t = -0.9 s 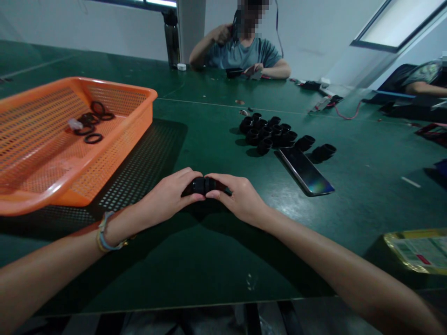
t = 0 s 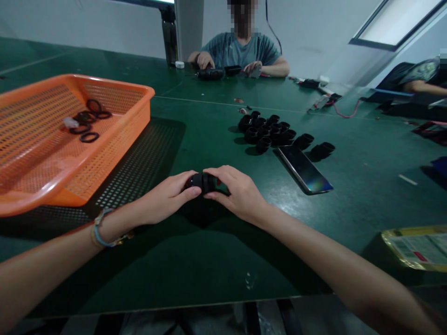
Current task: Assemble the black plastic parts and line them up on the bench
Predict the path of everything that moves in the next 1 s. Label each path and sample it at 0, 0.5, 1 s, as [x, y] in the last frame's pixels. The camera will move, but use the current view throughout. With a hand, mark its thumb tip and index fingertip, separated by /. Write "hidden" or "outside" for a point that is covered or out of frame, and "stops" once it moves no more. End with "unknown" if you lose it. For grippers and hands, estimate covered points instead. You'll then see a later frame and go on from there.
right hand: [203, 195]/[201, 175] [204, 195]/[200, 181] [204, 190]/[200, 185]

